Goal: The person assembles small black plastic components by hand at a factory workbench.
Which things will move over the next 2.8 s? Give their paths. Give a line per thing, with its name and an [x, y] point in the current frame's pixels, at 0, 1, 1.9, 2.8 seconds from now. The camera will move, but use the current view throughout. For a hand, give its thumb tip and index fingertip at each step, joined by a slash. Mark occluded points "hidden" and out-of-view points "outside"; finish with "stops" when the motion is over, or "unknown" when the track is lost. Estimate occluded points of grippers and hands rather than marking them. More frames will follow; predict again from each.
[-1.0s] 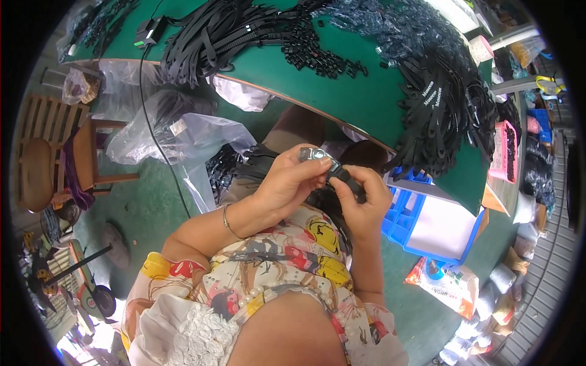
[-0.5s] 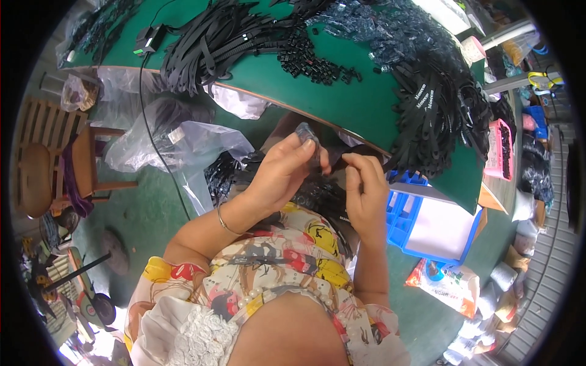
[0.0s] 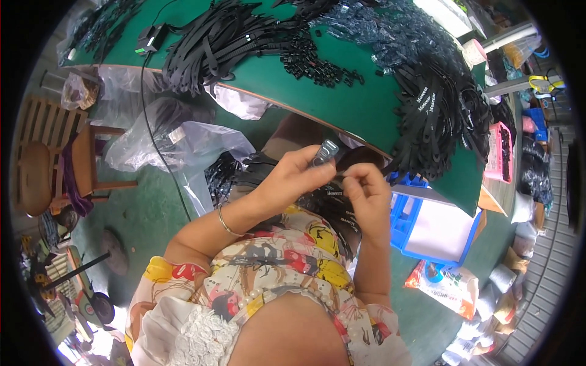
translucent dark plastic buckle: [325, 153] [321, 176] [322, 182] hidden
black rubber strap: [339, 177] [338, 182] [335, 190] [330, 207]
left hand: [330, 166]/[327, 175] [325, 184]/[322, 182] [322, 184]/[315, 186] [331, 202]/[322, 199]
right hand: [341, 184]/[345, 177] [342, 180]/[342, 180] [321, 192]/[333, 176] [334, 191]/[335, 204]

